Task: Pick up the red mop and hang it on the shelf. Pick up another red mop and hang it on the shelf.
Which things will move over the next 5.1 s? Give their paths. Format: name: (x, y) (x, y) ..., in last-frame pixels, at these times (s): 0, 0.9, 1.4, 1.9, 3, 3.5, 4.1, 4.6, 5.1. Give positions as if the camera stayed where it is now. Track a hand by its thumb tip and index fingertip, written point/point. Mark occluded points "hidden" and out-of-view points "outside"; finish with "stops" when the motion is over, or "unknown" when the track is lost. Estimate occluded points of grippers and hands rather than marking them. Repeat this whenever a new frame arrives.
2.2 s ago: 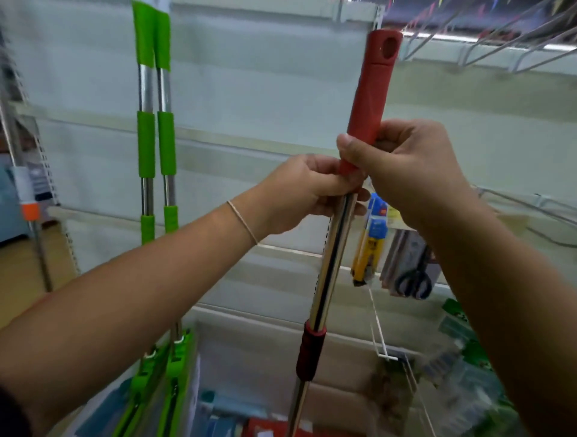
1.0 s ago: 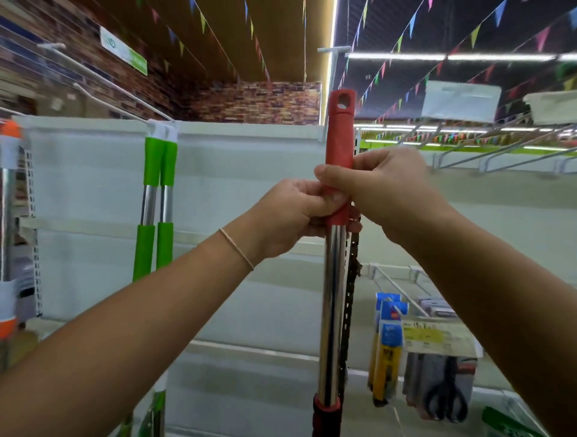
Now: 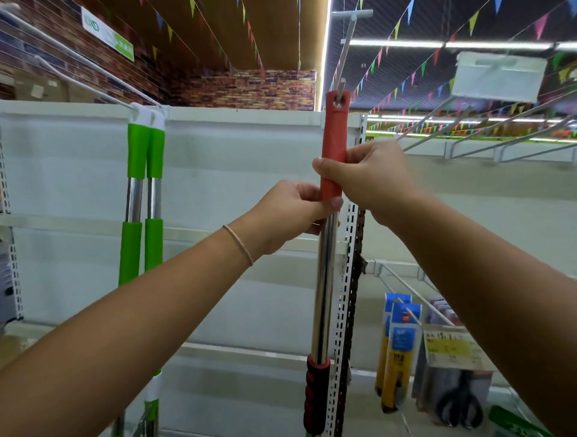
red-handled mop: (316, 392) (320, 339) (315, 331) (316, 331) hidden hidden hidden hidden hidden
left hand: (338, 199)/(335, 205) (332, 192)/(331, 199) (325, 194)/(327, 200) (325, 196)/(327, 198) outside unknown
right hand: (313, 155)/(324, 169) (313, 162)/(329, 166) (313, 160)/(329, 170) (313, 161)/(332, 167) (21, 215)/(59, 190) outside unknown

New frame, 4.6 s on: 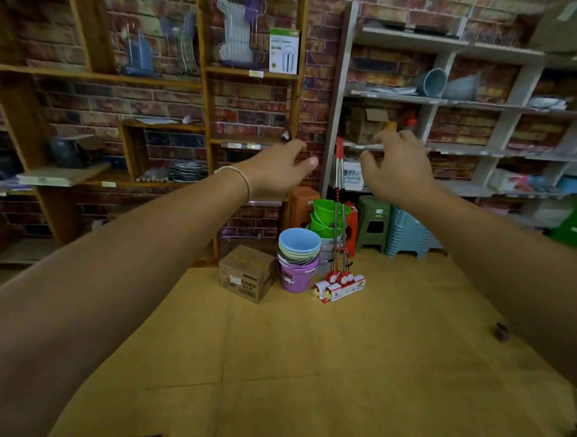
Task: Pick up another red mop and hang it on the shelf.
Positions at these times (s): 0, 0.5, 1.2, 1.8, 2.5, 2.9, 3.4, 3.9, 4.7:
left hand: (316, 159)/(303, 143) (322, 150)/(316, 141) (327, 147)/(325, 144) (355, 136)/(351, 133) (364, 148)/(360, 147) (356, 146)/(354, 143) (342, 155)/(341, 152) (345, 166)/(341, 163) (354, 181)/(349, 178)
right hand: (365, 152)/(377, 138) (348, 143)/(359, 133) (353, 142)/(363, 142) (369, 137)/(378, 133) (373, 149)/(380, 148) (365, 147)/(371, 148) (349, 155)/(350, 156) (340, 166)/(339, 167) (352, 166)/(354, 166)

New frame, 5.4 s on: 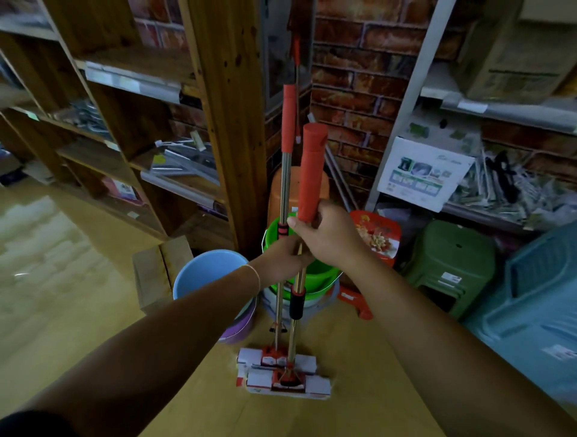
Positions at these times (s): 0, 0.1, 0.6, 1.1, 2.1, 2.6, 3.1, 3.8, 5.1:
red-handled mop: (297, 304) (298, 306) (292, 327) (278, 348) outside outside outside hidden hidden
left hand: (313, 254)/(314, 254) (317, 253)/(318, 255) (304, 292)/(309, 287) (289, 318)/(300, 308) unknown
right hand: (289, 217)/(298, 217) (292, 208)/(299, 207) (273, 246)/(270, 238) (227, 268)/(224, 257) unknown

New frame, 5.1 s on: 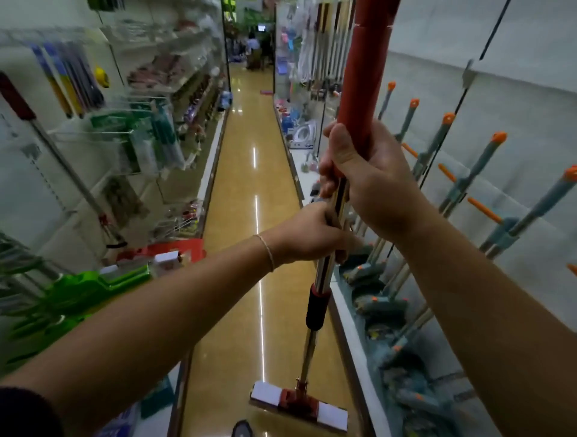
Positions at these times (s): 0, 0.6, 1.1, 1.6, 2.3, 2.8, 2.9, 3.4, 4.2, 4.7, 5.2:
red-handled mop: (317, 307) (281, 182) (278, 148) (262, 118) (209, 98) (198, 88) (198, 86) (195, 88) (194, 96) (187, 91) (160, 86)
left hand: (358, 236)/(346, 239) (313, 153)/(307, 161) (295, 130)/(291, 134) (266, 101)/(263, 106) (208, 83)/(205, 88) (183, 68)/(180, 74) (178, 68)/(179, 71) (164, 68)/(166, 70) (161, 77)/(166, 72) (151, 70)/(155, 67) (122, 36)/(119, 45)
right hand: (329, 130)/(324, 134) (288, 74)/(287, 81) (276, 72)/(275, 76) (248, 50)/(243, 54) (180, 32)/(180, 36) (147, 24)/(147, 26) (147, 17)/(146, 20) outside/(130, 2) outside/(117, 8) outside outside

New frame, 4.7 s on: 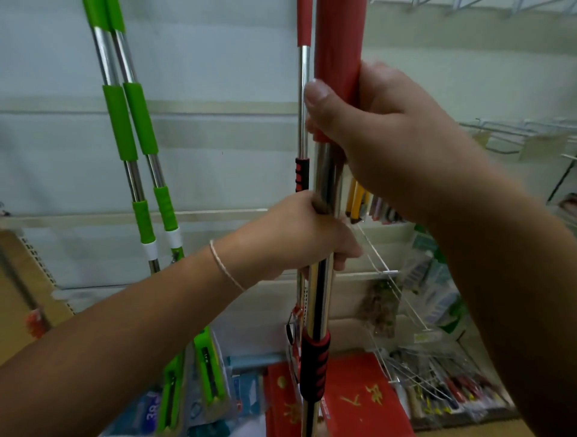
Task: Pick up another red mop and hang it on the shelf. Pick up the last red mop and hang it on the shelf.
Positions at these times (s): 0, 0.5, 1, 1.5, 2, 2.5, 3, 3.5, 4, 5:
red-handled mop: (314, 366) (279, 295) (299, 241) (322, 216) (316, 188) (306, 186) (303, 178) (298, 174) (300, 179) hidden
left hand: (357, 246)/(343, 252) (340, 169)/(325, 182) (332, 106)/(327, 105) (343, 68)/(330, 81) (345, 42)/(339, 52) (329, 58)/(326, 65) (318, 59)/(313, 73) (306, 66)/(309, 66) (311, 66)/(314, 80) outside
right hand: (307, 83)/(309, 99) (283, 34)/(293, 42) outside/(307, 13) outside outside outside/(311, 2) (295, 2)/(304, 13) (295, 7)/(306, 16) (292, 23)/(308, 21) outside

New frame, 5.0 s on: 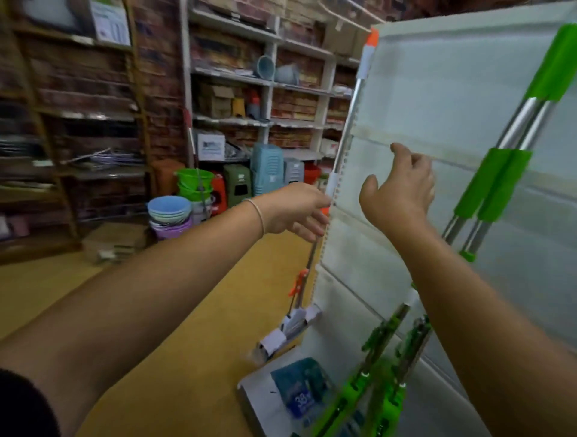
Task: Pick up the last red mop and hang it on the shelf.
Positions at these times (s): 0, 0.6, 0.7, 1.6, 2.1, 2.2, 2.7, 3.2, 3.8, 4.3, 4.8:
left hand: (330, 199)/(328, 207) (135, 160)/(142, 169) (127, 157)/(134, 167) (165, 127)/(165, 135) (168, 126)/(167, 130) (169, 121)/(168, 125) (185, 127)/(183, 127) (202, 122)/(199, 123) (197, 126)/(194, 127) (186, 128)/(183, 130) (190, 133)/(185, 133)
right hand: (373, 174)/(397, 144) (198, 151)/(216, 135) (186, 149)/(205, 135) (199, 134)/(209, 128) (192, 128)/(202, 124) (193, 125)/(202, 121) (204, 126)/(212, 126) (222, 119)/(229, 119) (213, 119)/(218, 119) (198, 119)/(202, 119) (191, 121)/(192, 123)

